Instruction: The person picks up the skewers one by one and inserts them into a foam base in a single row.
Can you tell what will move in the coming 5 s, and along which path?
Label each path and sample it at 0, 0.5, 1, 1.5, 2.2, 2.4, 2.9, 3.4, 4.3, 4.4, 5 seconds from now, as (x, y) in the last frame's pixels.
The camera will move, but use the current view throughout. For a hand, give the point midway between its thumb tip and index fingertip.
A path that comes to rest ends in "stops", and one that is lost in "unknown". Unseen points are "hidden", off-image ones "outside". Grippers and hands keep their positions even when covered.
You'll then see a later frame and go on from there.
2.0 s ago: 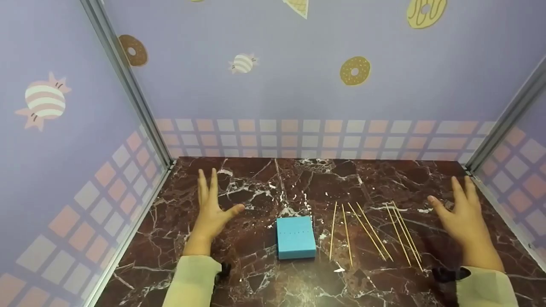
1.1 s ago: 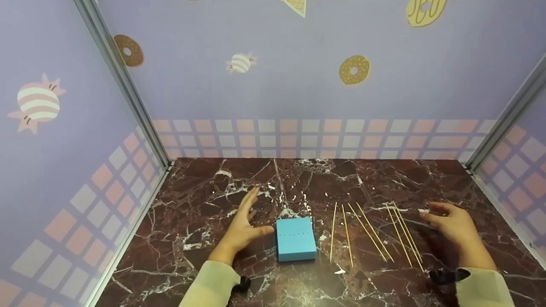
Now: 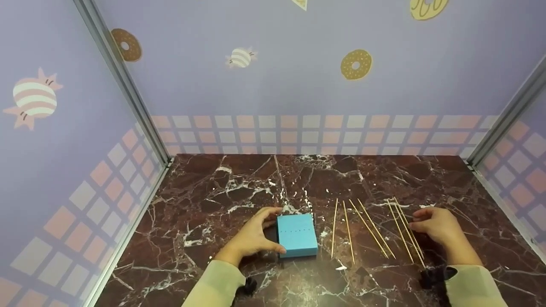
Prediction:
thin wooden skewer: (409, 226) (410, 226) (412, 226) (415, 225) (416, 222) (417, 220) (419, 211) (400, 196) (353, 180) (349, 180) (325, 181)
right hand: (408, 217) (408, 218) (410, 219) (411, 221) (413, 221) (414, 220) (415, 211) (394, 193) (350, 180) (346, 180) (321, 180)

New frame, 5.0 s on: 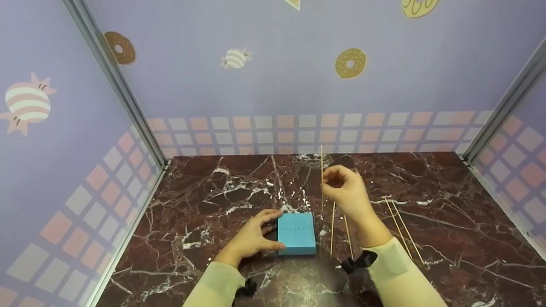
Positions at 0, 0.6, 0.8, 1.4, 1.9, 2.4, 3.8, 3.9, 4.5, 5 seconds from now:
thin wooden skewer: (322, 180) (295, 187) (289, 193) (280, 202) stops
right hand: (319, 179) (292, 188) (285, 192) (275, 200) (276, 202) (276, 205) (328, 192) (341, 191) (382, 183) (394, 194)

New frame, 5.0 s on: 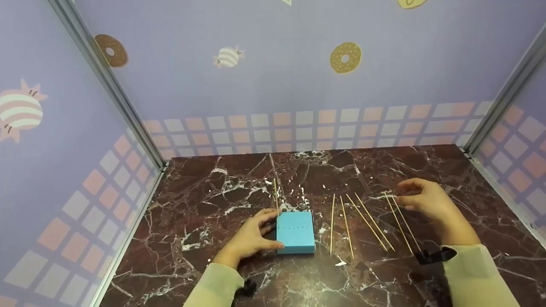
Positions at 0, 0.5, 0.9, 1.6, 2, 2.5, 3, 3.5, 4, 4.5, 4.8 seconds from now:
thin wooden skewer: (408, 228) (408, 228) (408, 228) (408, 227) (408, 228) (409, 228) (409, 227) (413, 217) (406, 203) (386, 186) (369, 178)
right hand: (393, 189) (400, 205) (400, 210) (400, 214) (400, 216) (402, 217) (402, 216) (402, 206) (394, 190) (379, 171) (362, 167)

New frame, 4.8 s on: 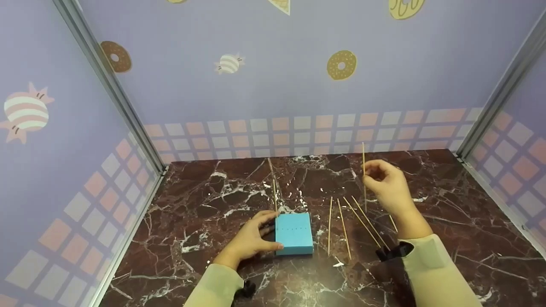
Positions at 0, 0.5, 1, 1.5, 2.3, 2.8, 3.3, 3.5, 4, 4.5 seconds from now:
thin wooden skewer: (364, 177) (337, 185) (310, 187) (294, 188) (284, 197) (281, 200) (280, 202) stops
right hand: (359, 170) (333, 174) (306, 180) (290, 182) (279, 193) (277, 196) (277, 200) stops

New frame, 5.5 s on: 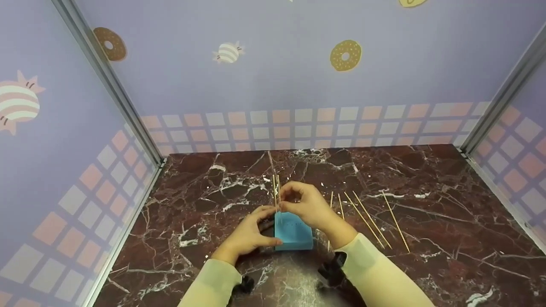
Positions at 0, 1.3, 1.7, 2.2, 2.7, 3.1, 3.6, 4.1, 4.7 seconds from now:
thin wooden skewer: (396, 222) (396, 222) (396, 222) (396, 222) (396, 221) (397, 220) (393, 207) (380, 191) (359, 179)
right hand: (276, 198) (338, 189) (369, 181) (387, 201) (392, 214) (398, 212) (385, 200) (374, 185) (354, 175)

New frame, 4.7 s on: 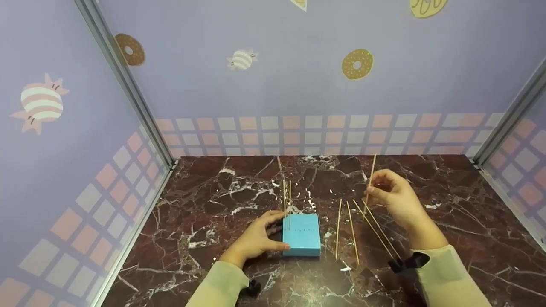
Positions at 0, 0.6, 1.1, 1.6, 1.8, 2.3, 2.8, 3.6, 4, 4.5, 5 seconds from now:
thin wooden skewer: (369, 186) (331, 173) (308, 186) (298, 197) (296, 198) (296, 201) (295, 203) stops
right hand: (364, 183) (326, 170) (302, 185) (292, 196) (291, 197) (290, 200) (290, 202) (290, 203) stops

